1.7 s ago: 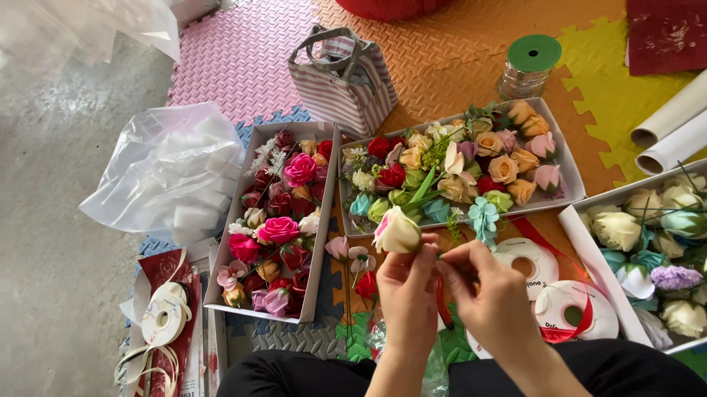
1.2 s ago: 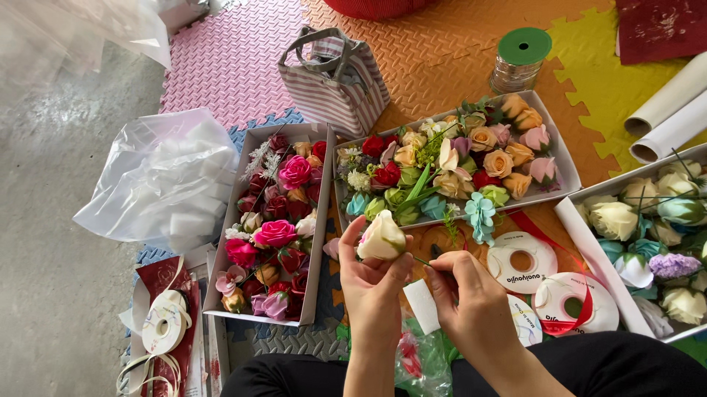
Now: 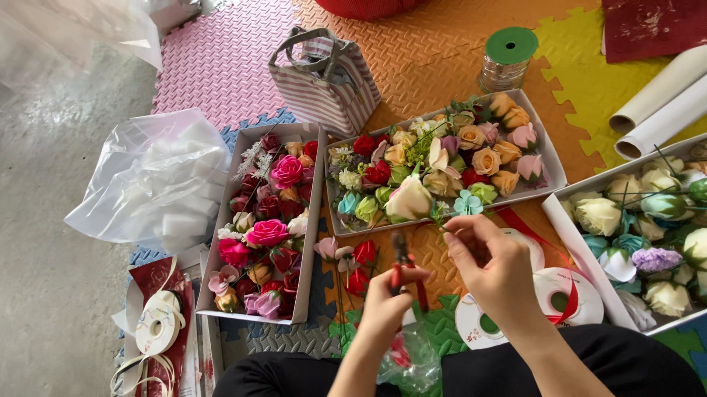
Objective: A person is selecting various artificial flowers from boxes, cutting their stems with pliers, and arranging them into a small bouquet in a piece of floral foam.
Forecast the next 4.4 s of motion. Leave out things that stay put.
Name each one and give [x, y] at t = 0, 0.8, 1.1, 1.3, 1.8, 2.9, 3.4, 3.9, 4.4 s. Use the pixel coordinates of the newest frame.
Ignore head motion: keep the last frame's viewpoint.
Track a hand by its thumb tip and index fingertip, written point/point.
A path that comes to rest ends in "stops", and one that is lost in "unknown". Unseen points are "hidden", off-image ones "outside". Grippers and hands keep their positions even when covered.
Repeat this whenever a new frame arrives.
cream rose with wire stem: [410, 198] [357, 241] [359, 244] [358, 244] [360, 247] [417, 217] [418, 247] stops
red-handled pliers: [403, 268] [367, 279] [367, 280] [367, 282] [370, 285] [395, 296] [322, 301] [310, 302] [310, 302]
left hand: [411, 307]/[426, 283] [357, 317]/[370, 305] [361, 323]/[377, 305] [361, 322]/[377, 304] [374, 299]/[374, 301] [394, 337]/[409, 325] [346, 327]/[333, 323] [344, 337]/[326, 313] [287, 375]/[277, 357]
right hand: [447, 244]/[446, 237] [402, 270]/[395, 259] [401, 270]/[398, 257] [401, 271]/[391, 254] [403, 273]/[397, 260] [433, 253]/[427, 251] [429, 276]/[431, 261] [431, 270]/[430, 251] [408, 271]/[402, 257]

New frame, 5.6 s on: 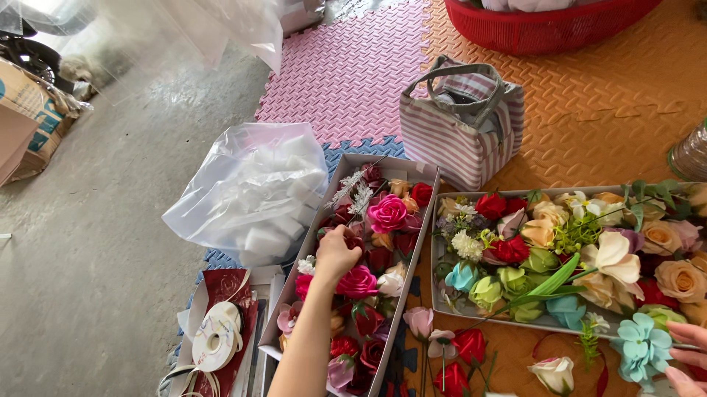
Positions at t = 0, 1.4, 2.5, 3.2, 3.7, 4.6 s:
dark red rose head: [347, 238] [460, 360] outside outside outside outside
left hand: [357, 254]/[352, 245] outside/[471, 338] outside outside [467, 375]/[479, 376] [539, 394]/[533, 386]

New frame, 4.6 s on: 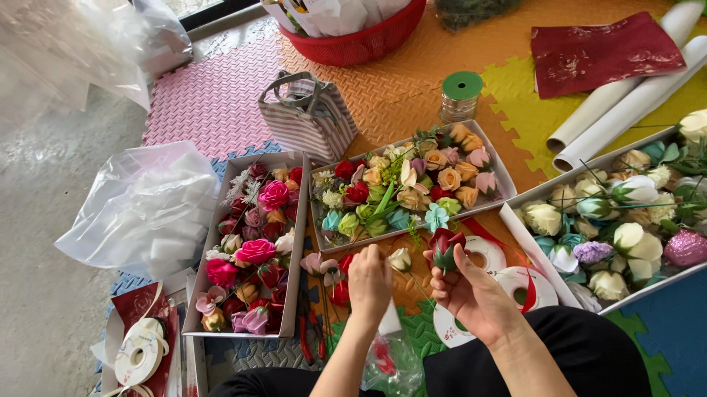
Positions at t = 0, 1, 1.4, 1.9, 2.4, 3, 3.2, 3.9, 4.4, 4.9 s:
dark red rose head: [446, 248] [443, 261] [443, 260] [435, 269] [443, 262] [441, 264] [443, 264] [448, 261] [427, 276] [425, 285]
green wire stem: hidden [430, 311] [404, 303] [427, 314] [430, 309] [435, 302] [436, 301] [434, 304] [421, 306] hidden
left hand: [387, 269]/[382, 266] [431, 319]/[440, 295] [404, 313]/[400, 314] [436, 328]/[428, 320] [426, 321]/[436, 298] [423, 327]/[437, 299] [416, 331]/[436, 298] [431, 322]/[440, 302] [423, 314]/[427, 315] [416, 315]/[415, 326]
right hand: [457, 251]/[427, 260] [453, 267]/[438, 275] [454, 267]/[434, 271] [446, 275]/[426, 272] [454, 268]/[436, 271] [450, 270]/[435, 272] [447, 272]/[436, 274] [446, 273]/[442, 273] [422, 293]/[414, 288] [414, 315]/[415, 295]

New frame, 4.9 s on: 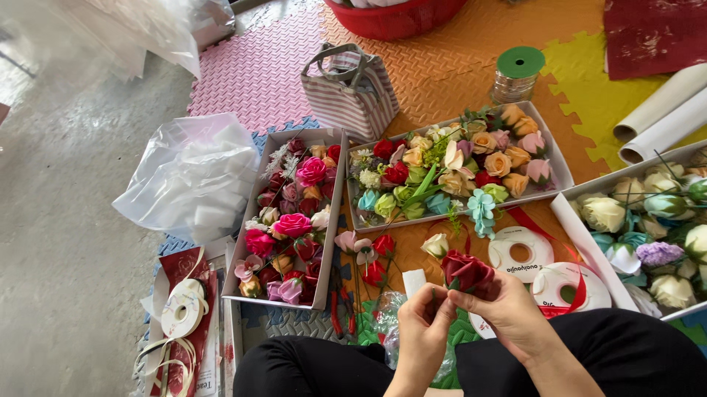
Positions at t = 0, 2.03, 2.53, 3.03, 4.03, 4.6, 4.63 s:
left hand: [456, 301]/[454, 312] [391, 273]/[394, 262] [394, 277]/[396, 269] [389, 279]/[396, 262] [402, 291]/[409, 284] [412, 311]/[410, 319] [413, 312]/[411, 319]

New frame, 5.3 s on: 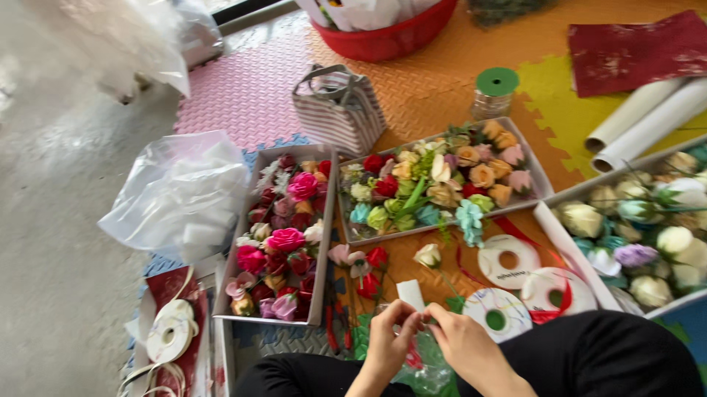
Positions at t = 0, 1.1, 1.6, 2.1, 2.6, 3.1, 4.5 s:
hot pink rose head: [303, 185] [303, 185] [303, 185] [296, 180] [350, 241] [394, 291] [399, 267]
left hand: [419, 318]/[418, 327] [288, 235]/[291, 228] [312, 211]/[302, 175] [308, 191]/[297, 174] [340, 233]/[352, 224] [383, 274]/[405, 268] [401, 264]/[400, 236]
right hand: [429, 332]/[426, 329] [440, 283]/[438, 276] [436, 295]/[427, 288] [416, 297]/[424, 290] [426, 274]/[411, 268] [435, 278]/[430, 276] [426, 285]/[415, 269]

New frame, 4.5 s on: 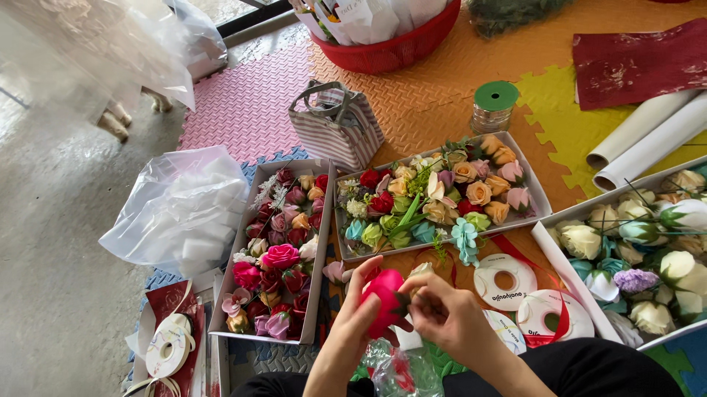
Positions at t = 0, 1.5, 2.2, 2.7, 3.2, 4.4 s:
green wire stem: [413, 296] [412, 285] [406, 312] [408, 316] [411, 309] [402, 298]
left hand: [382, 299]/[385, 265] [389, 304]/[389, 276] [397, 309]/[392, 275] [394, 301]/[394, 277] [404, 314]/[395, 275] [409, 318]/[386, 283]
right hand: [411, 317]/[400, 300] [404, 316]/[401, 289] [413, 306]/[401, 289] [413, 311]/[404, 294] [409, 315]/[403, 294] [398, 315]/[399, 316]

